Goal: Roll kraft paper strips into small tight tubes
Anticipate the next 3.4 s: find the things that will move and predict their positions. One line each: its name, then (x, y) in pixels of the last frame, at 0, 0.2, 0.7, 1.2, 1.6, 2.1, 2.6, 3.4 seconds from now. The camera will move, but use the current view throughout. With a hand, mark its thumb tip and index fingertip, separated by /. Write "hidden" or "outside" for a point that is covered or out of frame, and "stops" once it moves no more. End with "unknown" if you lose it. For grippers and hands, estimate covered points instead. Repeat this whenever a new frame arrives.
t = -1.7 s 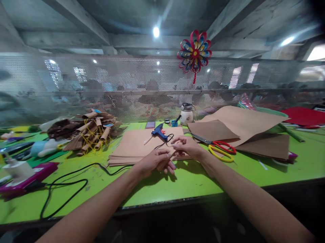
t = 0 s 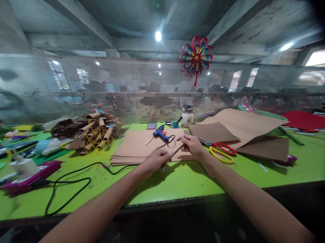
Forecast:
rolled kraft paper strip: (176, 148) (176, 149) (174, 145) (175, 142) (178, 144) (178, 146) (178, 148) (176, 141)
right hand: (180, 138)/(178, 141) (181, 136)/(180, 141) (179, 137)/(174, 142) (173, 144)/(173, 151) (172, 147)/(174, 149) (176, 145)/(176, 145) (182, 138)/(183, 134) (172, 152)/(170, 150)

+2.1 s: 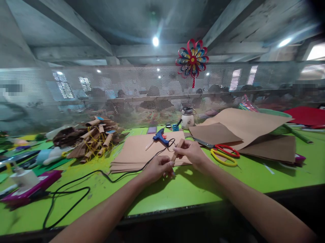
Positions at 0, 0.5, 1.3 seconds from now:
left hand: (175, 163)/(173, 169) (175, 164)/(172, 171) (173, 160)/(174, 163)
right hand: (175, 149)/(176, 149) (180, 142)/(182, 137) (170, 157)/(169, 155)

